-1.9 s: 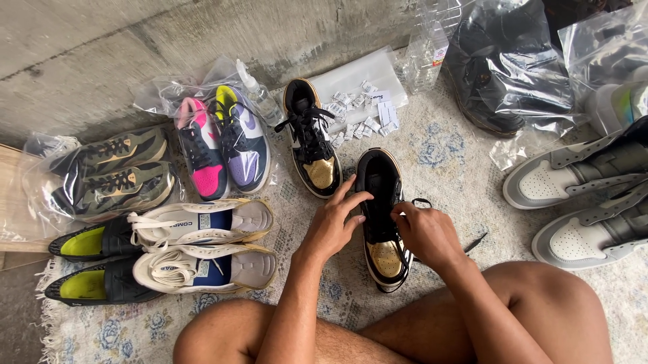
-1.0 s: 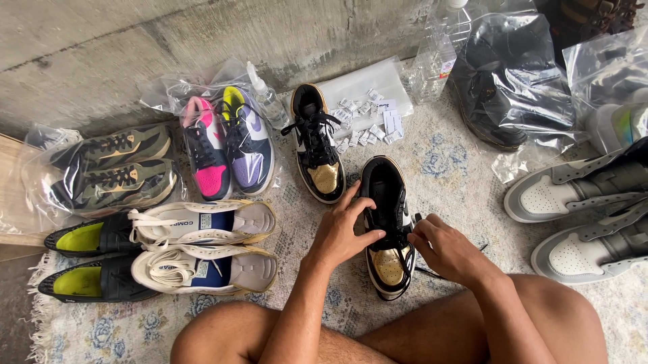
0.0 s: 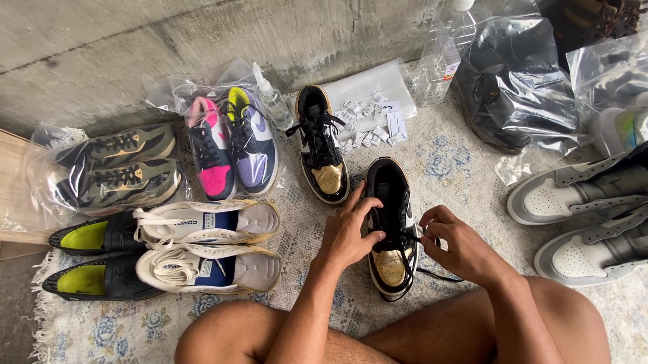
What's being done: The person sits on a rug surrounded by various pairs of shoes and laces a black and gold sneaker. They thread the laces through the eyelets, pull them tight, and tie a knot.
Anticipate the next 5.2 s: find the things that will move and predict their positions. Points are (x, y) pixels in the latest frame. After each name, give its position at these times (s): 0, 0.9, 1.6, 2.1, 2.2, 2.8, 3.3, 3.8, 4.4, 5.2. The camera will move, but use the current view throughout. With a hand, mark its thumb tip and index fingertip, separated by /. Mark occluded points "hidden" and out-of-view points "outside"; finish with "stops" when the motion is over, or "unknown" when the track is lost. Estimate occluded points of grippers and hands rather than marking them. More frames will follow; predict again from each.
black shoelace: (408, 241) (405, 232) (404, 226) (405, 235) (402, 240) (383, 252) (390, 240) (387, 239) (387, 228) (425, 268)
left hand: (381, 233)/(380, 207) (383, 220)/(376, 208) (393, 242)/(391, 229) (382, 236)/(377, 246) (372, 231)/(363, 251) (368, 241)/(354, 245) (380, 239)/(374, 241) (349, 235)/(347, 248) (328, 266)/(326, 269) (361, 239)/(372, 249)
right hand: (424, 244)/(437, 254) (412, 218)/(415, 236) (436, 214)/(439, 239) (424, 219)/(439, 247) (422, 225)/(438, 250) (380, 281)/(388, 283) (404, 243)/(413, 243) (409, 244)/(410, 248) (441, 233)/(435, 258) (549, 250)/(537, 286)

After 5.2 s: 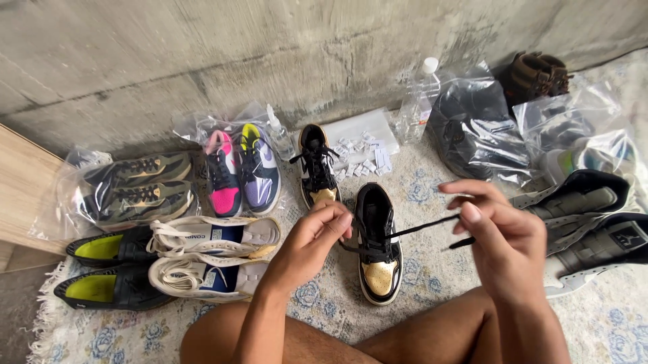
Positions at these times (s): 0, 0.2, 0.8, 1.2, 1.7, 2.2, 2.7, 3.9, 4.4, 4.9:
black shoelace: (391, 237) (398, 231) (421, 191) (423, 164) (422, 177) (423, 169) (400, 165) (375, 236) (370, 268) (366, 280)
left hand: (346, 219)/(354, 231) (356, 185)/(374, 195) (411, 105)/(413, 75) (452, 66)/(450, 53) (480, 79)/(464, 61) (481, 89)/(463, 69) (440, 96)/(431, 76) (324, 184)/(334, 178) (345, 252)/(337, 256) (353, 237)/(361, 214)
right hand: (465, 213)/(461, 239) (446, 178)/(423, 198) (459, 117)/(479, 69) (460, 85)/(460, 68) (439, 108)/(440, 102) (389, 184)/(383, 187) (367, 226)/(370, 226) (391, 244)/(390, 246) (386, 251)/(394, 254) (371, 236)/(373, 235)

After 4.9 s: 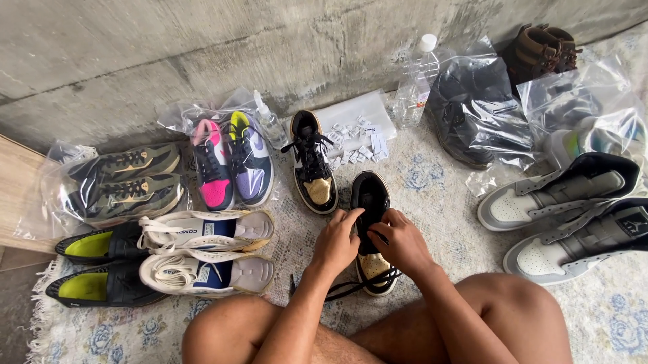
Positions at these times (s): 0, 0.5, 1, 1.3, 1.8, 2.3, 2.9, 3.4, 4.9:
black shoelace: (367, 279) (367, 282) (364, 282) (362, 283) (363, 281) (366, 278) (376, 257) (374, 248) (372, 243)
left hand: (352, 235)/(361, 211) (361, 223)/(359, 201) (361, 225)/(358, 204) (358, 223)/(357, 204) (365, 235)/(358, 201) (366, 236)/(362, 200) (365, 236)/(364, 224) (355, 257)/(356, 251) (339, 248)/(343, 261)
right hand: (372, 234)/(374, 232) (373, 229)/(378, 234) (375, 231)/(381, 234) (375, 233)/(381, 235) (376, 234)/(381, 235) (380, 228)/(384, 235) (389, 223)/(398, 238) (405, 237)/(417, 264) (410, 232)/(409, 246)

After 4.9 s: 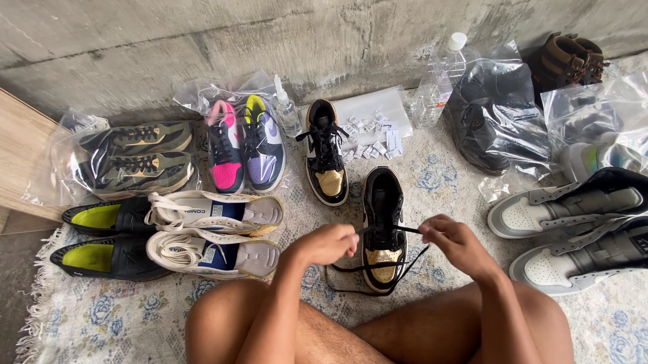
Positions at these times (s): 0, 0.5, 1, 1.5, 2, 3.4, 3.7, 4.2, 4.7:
black shoelace: (385, 239) (396, 226) (404, 231) (392, 233) (388, 241) (389, 243) (391, 235) (398, 229) (402, 228)
left hand: (351, 241)/(353, 254) (330, 204)/(341, 212) (241, 296)/(242, 316) (218, 313)/(243, 332) (360, 232)/(366, 228) (373, 260)/(366, 264) (358, 278)/(348, 276) (362, 213)/(353, 235) (358, 207)/(354, 229)
right hand: (425, 231)/(422, 246) (494, 229)/(493, 255) outside outside/(590, 357) (422, 223)/(423, 210) (406, 250)/(404, 250) (417, 242)/(417, 245) (422, 219)/(424, 233) (433, 217)/(437, 231)

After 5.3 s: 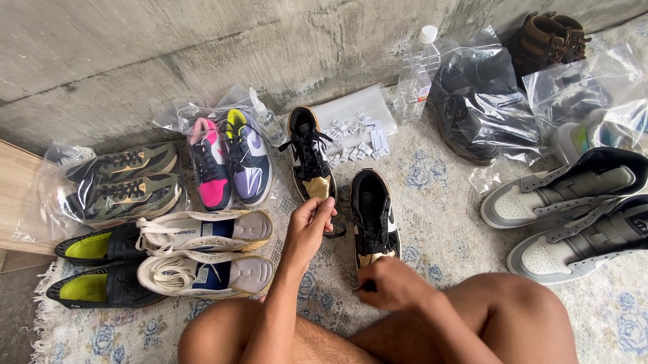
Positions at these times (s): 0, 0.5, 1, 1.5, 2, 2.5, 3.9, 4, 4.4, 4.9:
black shoelace: (371, 237) (369, 234) (375, 226) (397, 247) (378, 246) (386, 243) (368, 248) (367, 250) (372, 252) (368, 237)
left hand: (331, 203)/(336, 215) (327, 202)/(333, 203) (393, 258)/(394, 263) (419, 330)/(432, 304) (362, 239)/(368, 213) (371, 251)/(374, 247) (328, 263)/(327, 251) (359, 259)/(357, 236) (373, 263)/(367, 270) (353, 237)/(355, 245)
right hand: (365, 295)/(365, 294) (405, 282)/(404, 288) (371, 245)/(366, 248) (380, 232)/(379, 226) (373, 239)/(367, 235) (399, 224)/(394, 222) (386, 243)/(380, 235) (380, 253)/(372, 249) (375, 267)/(374, 256) (379, 243)/(378, 222)

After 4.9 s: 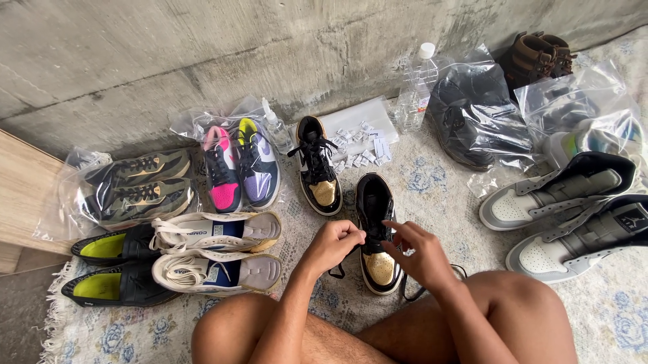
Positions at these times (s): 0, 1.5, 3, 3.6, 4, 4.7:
black shoelace: (375, 237) (395, 244) (398, 253) stops
left hand: (361, 236)/(363, 244) (363, 282)/(355, 291) (384, 230)/(383, 221) (387, 232)/(388, 225) (389, 233)/(388, 219) (385, 230)/(391, 225)
right hand: (385, 243)/(384, 224) (441, 219)/(439, 214) (409, 226)/(411, 219) (403, 229)/(404, 223) (403, 231)/(403, 223) (391, 228)/(399, 225)

